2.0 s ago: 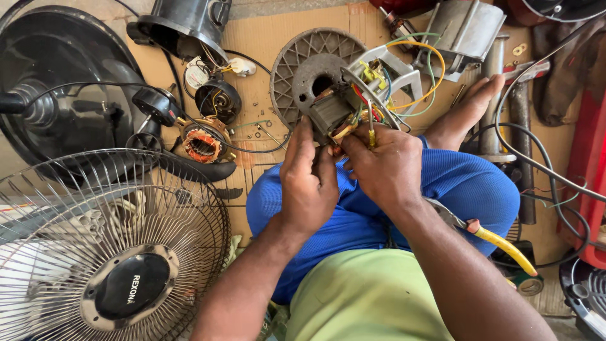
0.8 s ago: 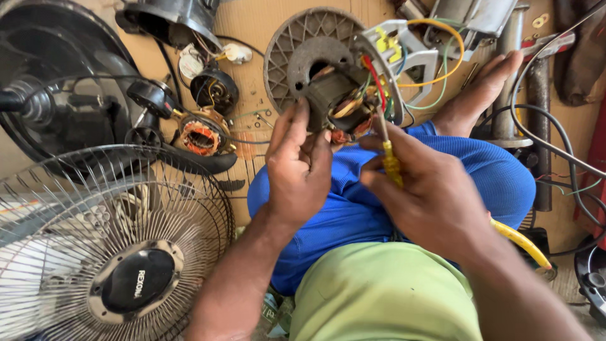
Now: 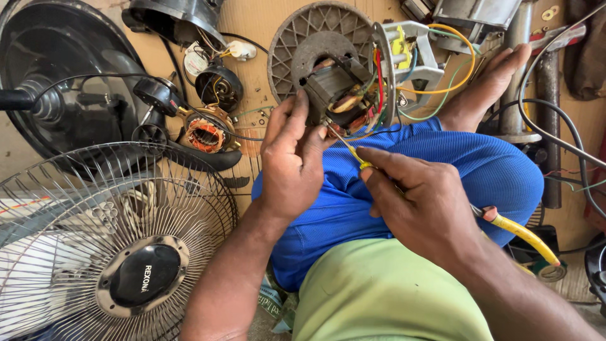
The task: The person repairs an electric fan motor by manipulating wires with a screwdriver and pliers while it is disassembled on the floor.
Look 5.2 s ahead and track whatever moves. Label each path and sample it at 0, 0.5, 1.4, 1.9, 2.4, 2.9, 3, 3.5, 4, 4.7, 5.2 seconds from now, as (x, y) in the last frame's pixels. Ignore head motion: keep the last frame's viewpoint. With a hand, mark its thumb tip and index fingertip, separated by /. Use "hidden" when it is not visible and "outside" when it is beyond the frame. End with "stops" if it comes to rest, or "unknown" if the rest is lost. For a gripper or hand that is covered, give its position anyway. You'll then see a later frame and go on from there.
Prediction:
motor stator with metal bracket and colored wires: (365, 81) (352, 78) (363, 81) (365, 82) (368, 82) (369, 82) (370, 84) (373, 85) (370, 79) (367, 80) (366, 83)
small yellow-handled screwdriver: (364, 163) (330, 157) (358, 143) (357, 136) (353, 133) (346, 125) (346, 125) (364, 127) (427, 151) (418, 112) (426, 109)
left hand: (317, 128)/(308, 89) (300, 126)/(293, 88) (312, 120)/(304, 83) (314, 121)/(304, 85) (315, 119)/(306, 84) (318, 119)/(307, 83) (319, 118)/(308, 83) (321, 115)/(310, 77) (332, 111)/(318, 73) (333, 113)/(326, 79) (335, 121)/(319, 96)
right hand: (368, 174)/(361, 151) (336, 167)/(323, 147) (364, 159)/(357, 140) (368, 151)/(355, 132) (361, 143)/(349, 127) (359, 137)/(346, 122) (362, 136)/(345, 117) (377, 141)/(370, 123) (417, 169)/(427, 147) (380, 111)/(388, 121) (387, 111)/(397, 109)

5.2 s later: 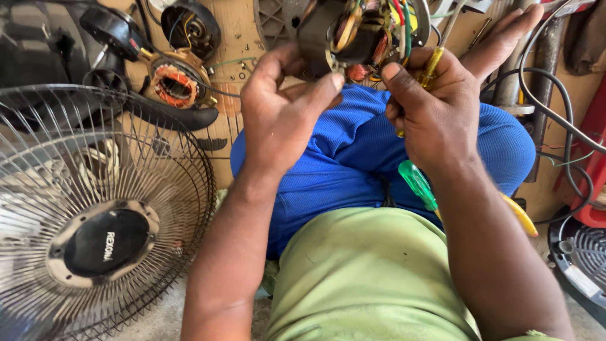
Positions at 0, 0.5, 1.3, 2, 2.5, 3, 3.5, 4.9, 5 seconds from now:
motor stator with metal bracket and colored wires: (369, 28) (368, 19) (353, 38) (359, 36) (361, 37) (358, 36) (360, 36) (348, 51) (348, 48)
small yellow-handled screwdriver: (432, 66) (447, 47) (458, 101) (455, 91) (454, 82) (449, 89) (464, 77) (413, 49) (411, 51)
left hand: (331, 72)/(314, 41) (350, 72)/(348, 69) (342, 98)/(345, 86) (347, 98)/(346, 88) (351, 100)/(350, 90) (349, 99)/(350, 88) (355, 101)/(352, 86) (315, 104)/(300, 50) (320, 98)/(299, 41)
right hand: (389, 66)/(399, 65) (403, 57)/(404, 45) (463, 110)/(448, 94) (438, 104)/(437, 96) (435, 101)/(437, 90) (430, 98)/(433, 91) (437, 81)/(430, 55) (369, 76)/(381, 23) (369, 76)/(379, 29)

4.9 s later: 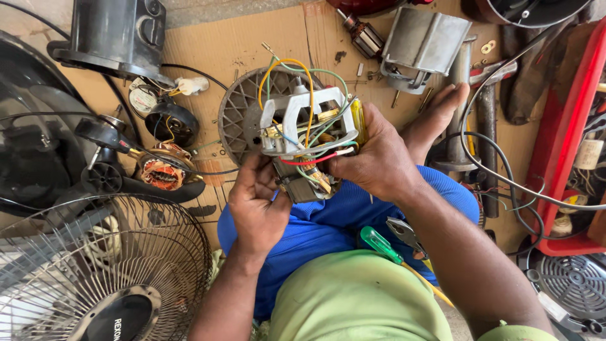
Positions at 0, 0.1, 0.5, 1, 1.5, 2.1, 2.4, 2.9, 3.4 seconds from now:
motor stator with metal bracket and colored wires: (308, 142) (307, 141) (305, 136) (307, 139) (307, 140) (302, 143) (303, 148) (299, 156) (315, 165)
small yellow-handled screwdriver: (361, 140) (360, 139) (358, 141) (359, 144) (356, 145) (352, 148) (362, 158) (368, 156) (354, 142)
left hand: (287, 185)/(267, 144) (290, 181)/(264, 141) (305, 192)/(256, 123) (287, 165)/(261, 107) (312, 169)/(258, 98) (312, 174)/(285, 118) (310, 176)/(297, 133) (300, 164)/(292, 134) (297, 162)/(301, 142)
right hand: (327, 165)/(332, 120) (327, 164)/(331, 122) (336, 180)/(331, 121) (332, 181)/(329, 122) (326, 173)/(326, 117) (345, 156)/(334, 131) (359, 158)/(343, 141) (367, 153)/(346, 136) (329, 170)/(322, 147)

